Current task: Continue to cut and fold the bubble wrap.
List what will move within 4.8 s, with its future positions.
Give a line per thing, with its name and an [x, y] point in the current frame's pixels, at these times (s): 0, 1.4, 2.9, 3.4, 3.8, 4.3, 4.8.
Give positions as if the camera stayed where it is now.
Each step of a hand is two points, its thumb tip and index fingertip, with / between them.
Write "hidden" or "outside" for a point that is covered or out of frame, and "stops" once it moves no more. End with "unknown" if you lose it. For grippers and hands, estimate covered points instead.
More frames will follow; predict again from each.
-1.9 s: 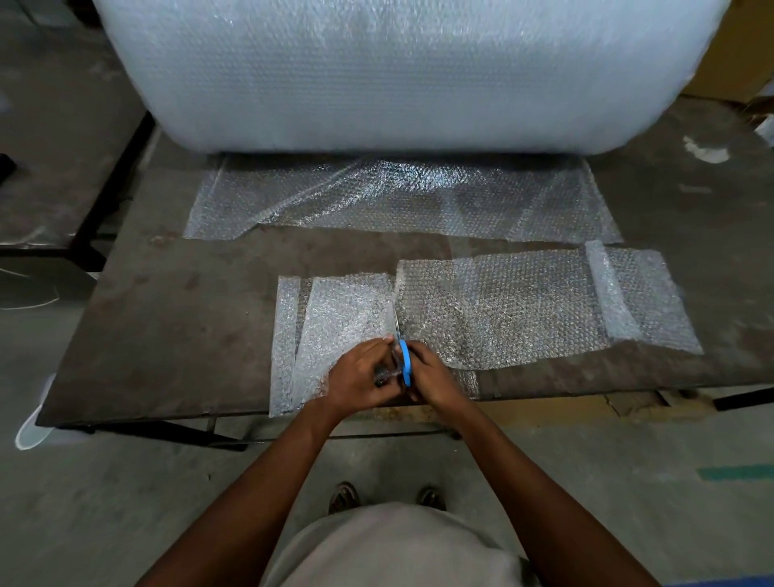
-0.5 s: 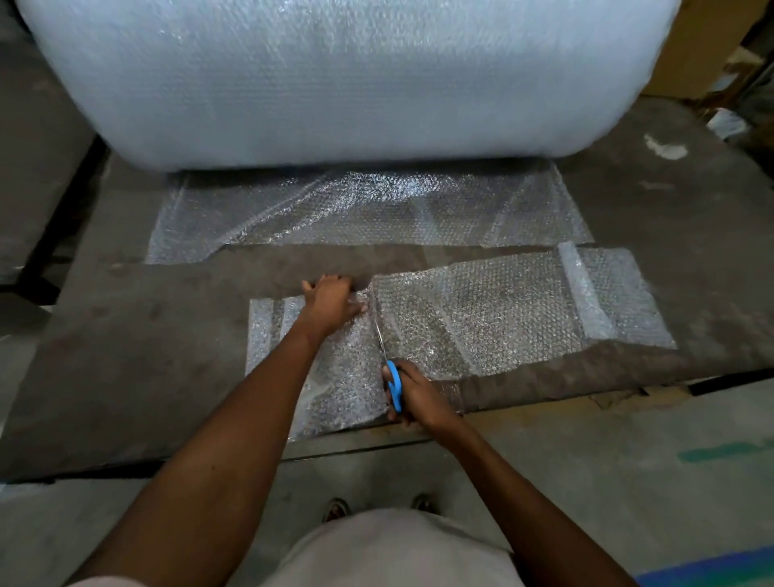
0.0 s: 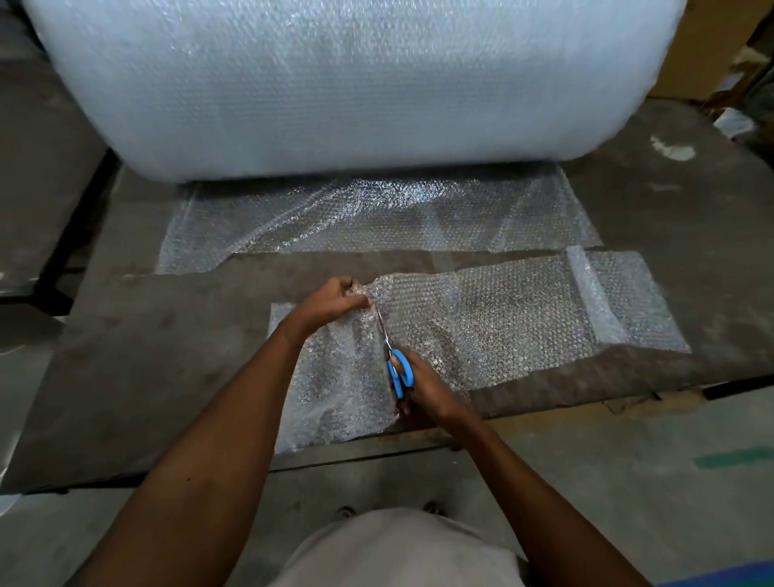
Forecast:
blue-handled scissors: [392, 353] [391, 348] [391, 347] [395, 352] [391, 343] [382, 347] [378, 343]
folded bubble wrap piece: [333, 375] [325, 388] [332, 394] [335, 398] [336, 410] [331, 414] [330, 411]
left hand: [372, 301]/[366, 296] [373, 313]/[351, 286] [366, 315]/[356, 307] [370, 318]/[353, 298] [379, 328]/[361, 314] [364, 337]/[362, 330] [357, 337]/[363, 329]
right hand: [389, 353]/[382, 354] [390, 353]/[378, 348] [389, 348]/[380, 337] [388, 354]/[381, 347] [392, 347]/[380, 341] [379, 351]/[370, 340] [376, 347]/[366, 334]

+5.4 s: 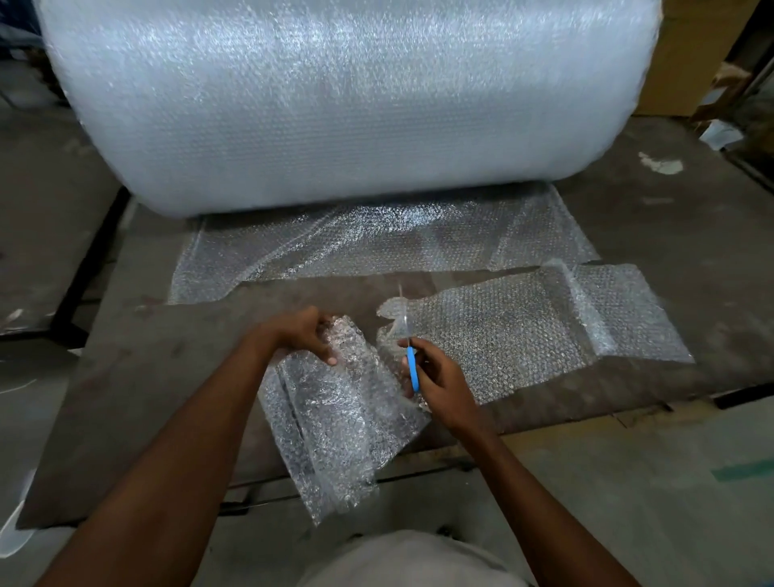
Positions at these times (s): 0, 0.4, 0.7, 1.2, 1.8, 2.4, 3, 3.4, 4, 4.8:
blue-handled scissors: [410, 351] [412, 340] [394, 349] [447, 331] [456, 329] [458, 340] [468, 333] [475, 335] [434, 316] [493, 343]
folded bubble wrap piece: [336, 430] [332, 440] [330, 437] [388, 394] [404, 372] [401, 374] [404, 370] [406, 373] [409, 359] [426, 358]
cut bubble wrap sheet: [353, 408] [353, 409] [346, 409] [379, 388] [404, 375] [409, 365] [411, 363] [413, 365] [349, 355] [349, 355]
left hand: [334, 363]/[327, 344] [318, 368]/[320, 353] [340, 367]/[338, 358] [411, 329]/[405, 317] [418, 285]/[394, 276] [367, 360]/[340, 356] [348, 337]/[348, 347] [361, 350]/[340, 340] [425, 364]/[393, 345] [418, 373]/[404, 370]
right hand: [410, 357]/[403, 337] [404, 345]/[399, 336] [388, 354]/[380, 345] [441, 335]/[443, 319] [449, 328]/[456, 318] [453, 344]/[460, 331] [461, 344]/[472, 326] [466, 350]/[476, 326] [427, 332]/[435, 302] [490, 344]/[507, 330]

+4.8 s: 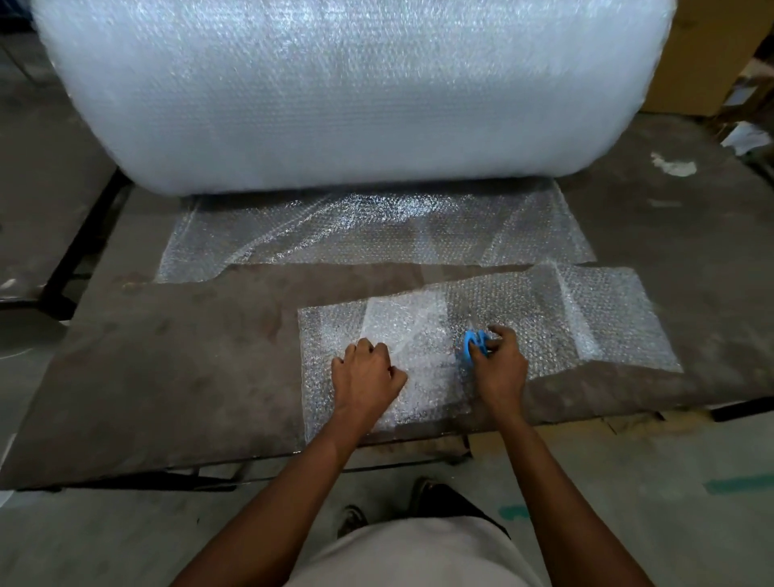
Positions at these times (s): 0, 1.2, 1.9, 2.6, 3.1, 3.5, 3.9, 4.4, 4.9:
folded bubble wrap piece: [405, 351] [414, 352] [385, 344] [233, 351] [190, 365] [198, 363] stops
cut bubble wrap sheet: [333, 345] [333, 345] [333, 345] [333, 345] [333, 345] [333, 345] [333, 345] [380, 362] [374, 358]
left hand: [396, 366]/[382, 362] [398, 344]/[366, 350] [372, 336]/[342, 312] [227, 354]/[195, 309] [163, 365]/[148, 334] [177, 376]/[175, 344] [295, 358]/[286, 353] [331, 355]/[319, 358] [321, 368]/[321, 349]
right hand: [471, 341]/[490, 328] [435, 330]/[447, 326] [397, 289]/[397, 298] [238, 341]/[264, 286] [194, 364]/[208, 330] [184, 379]/[201, 344] [313, 352]/[329, 329] [419, 348]/[436, 327] [422, 345]/[441, 333]

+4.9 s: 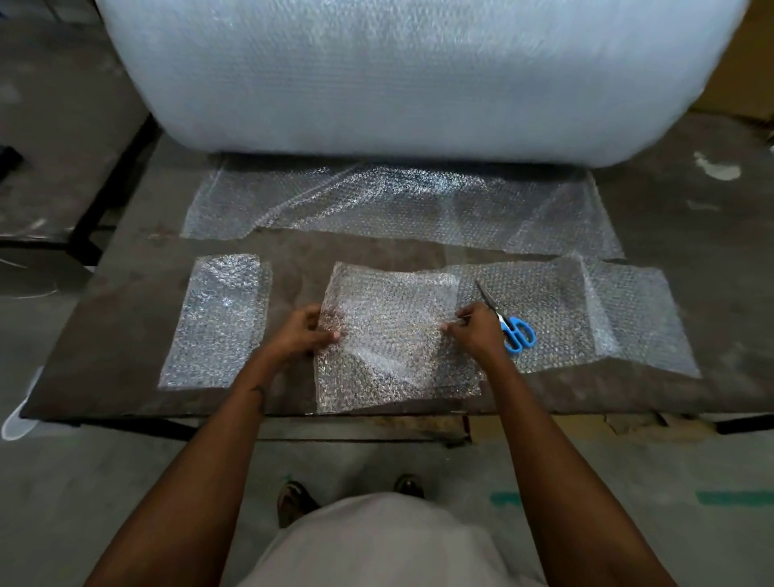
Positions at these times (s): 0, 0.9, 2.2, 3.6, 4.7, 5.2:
cut bubble wrap sheet: [389, 333] [381, 355] [350, 359] [196, 324] [177, 316] [220, 336]
left hand: [338, 336]/[340, 318] [311, 334]/[320, 334] [371, 318]/[371, 301] [213, 323]/[206, 266] [271, 290]/[274, 276] [408, 368]/[403, 342]
right hand: [440, 325]/[459, 315] [464, 337]/[462, 328] [373, 291]/[378, 294] [223, 324]/[237, 281] [266, 328]/[284, 300] [451, 350]/[452, 329]

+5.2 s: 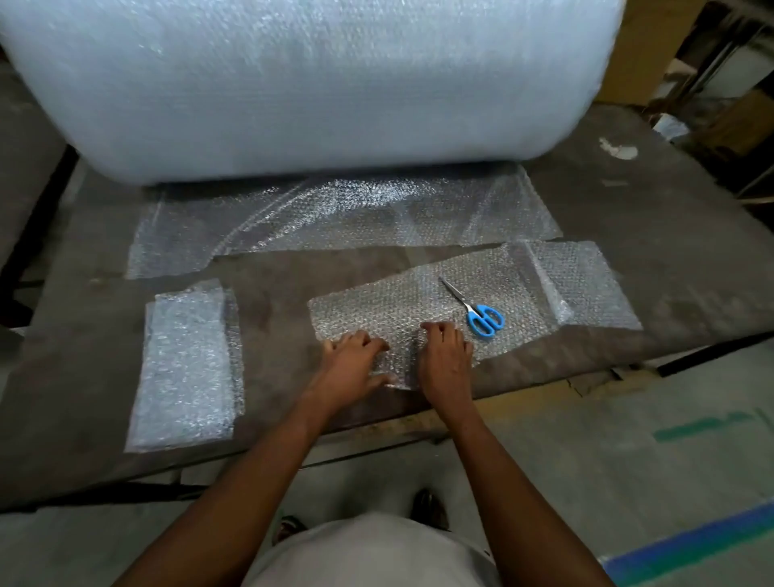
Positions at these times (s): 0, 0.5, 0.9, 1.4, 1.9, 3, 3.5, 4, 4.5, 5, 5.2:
blue-handled scissors: [476, 312] [465, 311] [465, 315] [449, 356] [464, 402] [461, 397] [456, 395] [454, 380] [451, 385] [439, 363] [436, 362]
left hand: [393, 371]/[384, 347] [346, 382]/[359, 368] [353, 384]/[353, 371] [428, 374]/[425, 362] [435, 373]/[427, 343] [430, 357]/[426, 355] [436, 367]/[434, 347] [429, 361]/[428, 353] [420, 351]/[415, 345] [419, 355]/[420, 346] [423, 359]/[421, 346]
right hand: [430, 346]/[428, 326] [475, 336]/[468, 317] [471, 328]/[480, 308] [446, 363]/[442, 354] [460, 397]/[456, 406] [453, 387]/[444, 392] [452, 395]/[446, 395] [446, 373]/[442, 381] [451, 373]/[439, 389] [434, 360]/[425, 365] [429, 357]/[422, 362]

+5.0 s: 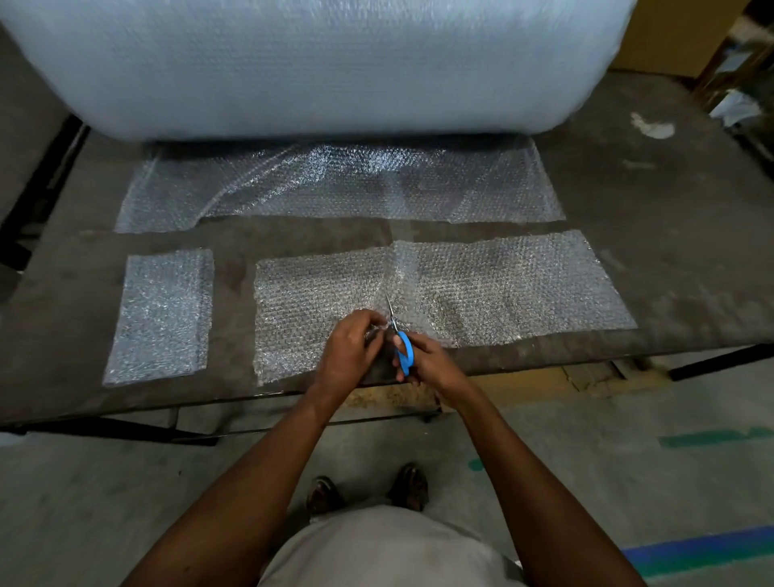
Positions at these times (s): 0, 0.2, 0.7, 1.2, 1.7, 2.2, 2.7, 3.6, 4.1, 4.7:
blue-handled scissors: [402, 339] [397, 337] [396, 324] [392, 313] [384, 301] [383, 297] [391, 306] [379, 279] [373, 280] [378, 305]
long bubble wrap strip: [444, 294] [445, 295] [445, 296] [459, 288] [463, 285] [465, 286] [466, 283] [477, 280] [495, 277] [495, 277]
small bubble wrap piece: hidden hidden hidden [312, 317] [304, 318] [303, 317] [300, 315] [301, 314] [295, 317] [300, 325]
left hand: [379, 328]/[381, 319] [383, 332]/[382, 320] [382, 330]/[379, 312] [389, 336]/[380, 319] [379, 344]/[373, 330] [376, 348]/[371, 336] [359, 325]/[353, 315] [364, 338]/[359, 326] [320, 316]/[322, 308] [362, 325]/[338, 295]
right hand: [394, 335]/[388, 340] [389, 332]/[384, 336] [389, 320]/[384, 325] [385, 308]/[378, 312] [378, 296]/[372, 304] [376, 293]/[371, 296] [387, 301]/[385, 310] [373, 273]/[369, 282] [365, 283]/[367, 277] [377, 314]/[388, 296]

